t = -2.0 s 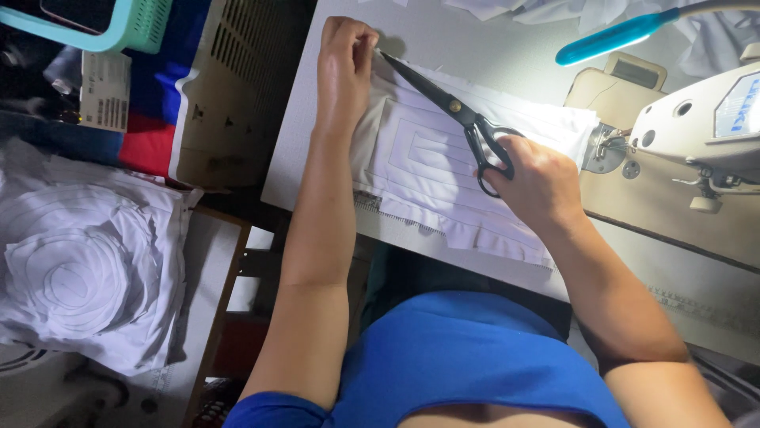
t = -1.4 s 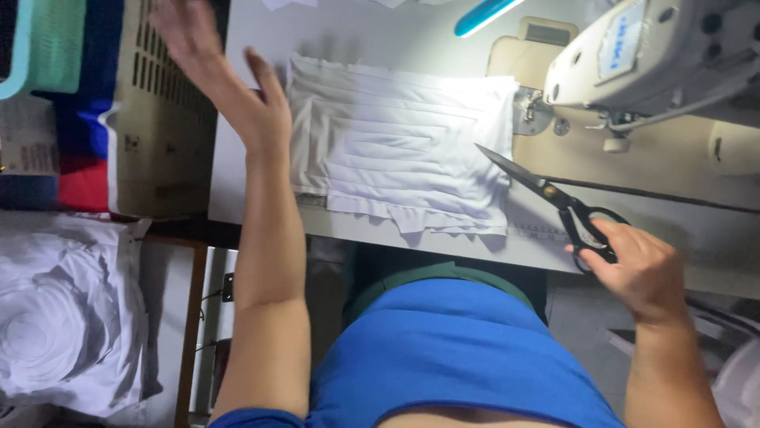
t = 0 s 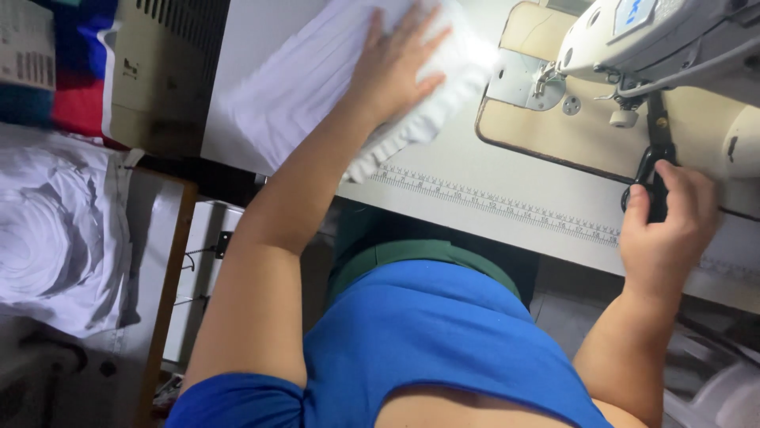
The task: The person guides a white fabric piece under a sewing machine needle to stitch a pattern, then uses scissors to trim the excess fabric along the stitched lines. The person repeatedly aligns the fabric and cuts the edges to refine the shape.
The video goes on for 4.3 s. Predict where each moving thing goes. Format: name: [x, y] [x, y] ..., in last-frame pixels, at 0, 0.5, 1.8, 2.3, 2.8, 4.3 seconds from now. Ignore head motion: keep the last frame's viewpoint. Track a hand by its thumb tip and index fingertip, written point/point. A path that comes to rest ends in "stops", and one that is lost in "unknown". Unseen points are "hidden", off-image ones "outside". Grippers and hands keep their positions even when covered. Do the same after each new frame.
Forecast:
black tailor's scissors: [660, 134] [666, 140] [666, 140] [663, 141] [601, 223] [508, 238]
white stitched rectangular fabric piece: [356, 86] [357, 84] [375, 112] [374, 111] [370, 113] [380, 119]
left hand: [441, 75]/[447, 30] [419, 40]/outside [393, 71]/[384, 13] [454, 226]/[443, 196] [450, 206]/[464, 195] [463, 197]/[466, 195]
right hand: [642, 187]/[659, 168] [598, 175]/[599, 159] [497, 203]/[497, 188] [641, 195]/[672, 170] [607, 291]/[608, 263] [516, 306]/[520, 289]

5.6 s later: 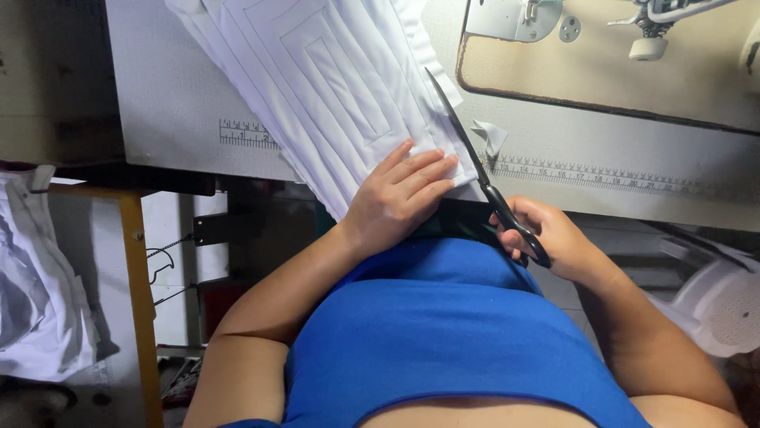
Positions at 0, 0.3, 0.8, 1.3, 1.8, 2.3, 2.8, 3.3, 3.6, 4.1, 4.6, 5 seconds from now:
black tailor's scissors: [483, 177] [483, 180] [485, 178] [464, 142] [465, 147] [454, 120] [455, 122] [448, 93] [446, 96] [447, 76] [443, 66] [444, 53]
white stitched rectangular fabric piece: [338, 77] [339, 78] [341, 79] [344, 87] [345, 89] [346, 99] [347, 98] [351, 108] [350, 108] [355, 111] stops
left hand: [447, 191]/[453, 183] [446, 191]/[454, 183] [446, 193]/[453, 187] [451, 209]/[457, 202] [450, 211]/[455, 203] [454, 230]/[458, 223] [450, 226]/[454, 219] [446, 243]/[451, 236] [447, 242]/[452, 234] [445, 249]/[451, 243] stops
right hand: [497, 239]/[497, 232] [490, 239]/[493, 231] [499, 235]/[495, 235] [477, 210]/[480, 217] [476, 213]/[476, 219] [471, 184]/[469, 195] [468, 191]/[472, 199] [466, 151]/[467, 167] [455, 154]/[462, 166] [469, 127]/[467, 144] [455, 112]/[461, 134] [458, 99]/[457, 120]

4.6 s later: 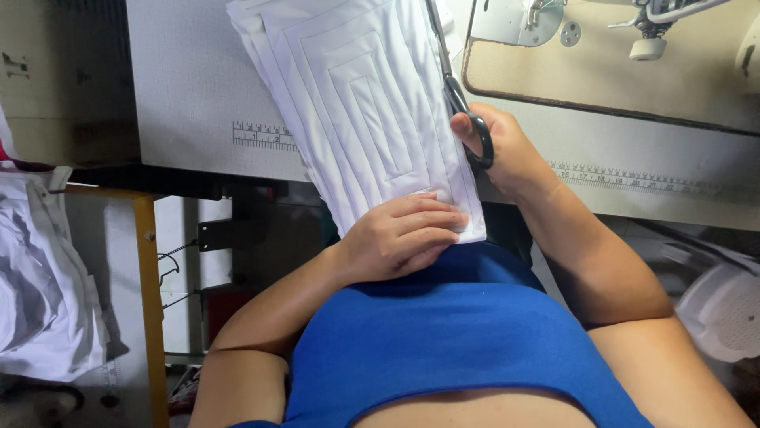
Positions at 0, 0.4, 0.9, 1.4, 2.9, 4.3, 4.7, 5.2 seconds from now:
black tailor's scissors: [448, 69] [449, 57] [447, 44] [474, 46] [575, 156] [585, 161] [576, 160] [572, 162]
white stitched rectangular fabric piece: [365, 112] [366, 112] [367, 117] [365, 109] [275, 42] [239, 46] [223, 68] [218, 73]
left hand: [452, 245]/[459, 238] [453, 247]/[460, 241] [446, 253]/[455, 245] [412, 171]/[376, 112] [483, 55]/[484, 64] [193, 22]/outside [55, 107]/[107, 80] [310, 153]/[281, 143]
right hand: [459, 114]/[465, 136] [462, 102]/[461, 123] [457, 82]/[465, 119] [480, 92]/[479, 111] [584, 243]/[560, 204] [586, 246]/[564, 206] [582, 244]/[560, 205] [576, 242]/[557, 202]

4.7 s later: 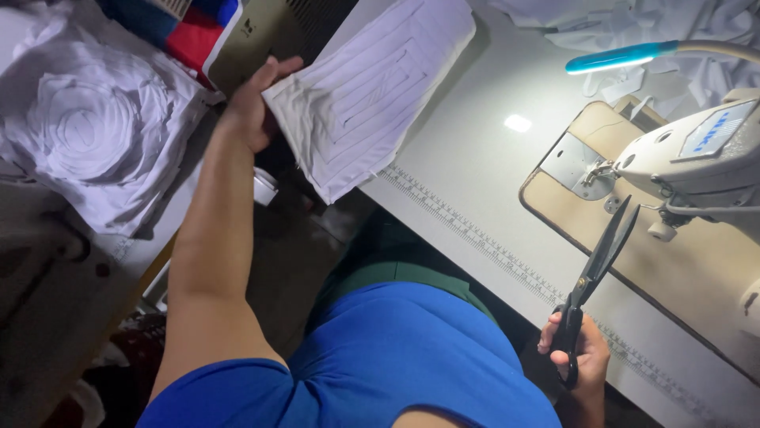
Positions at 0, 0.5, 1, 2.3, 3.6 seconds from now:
black tailor's scissors: [579, 289] [576, 290] [546, 284] [482, 223] [511, 272]
white stitched rectangular fabric piece: [370, 93] [370, 92] [383, 98] [379, 111] [388, 108]
left hand: [270, 56]/[301, 60] [392, 172]/[376, 155] [398, 168]/[400, 164] [398, 181]/[397, 180] [398, 197]/[397, 192]
right hand: [557, 356]/[552, 321] [552, 354]/[551, 320] [522, 343]/[543, 314] [509, 285]/[535, 258] [499, 324]/[509, 296]

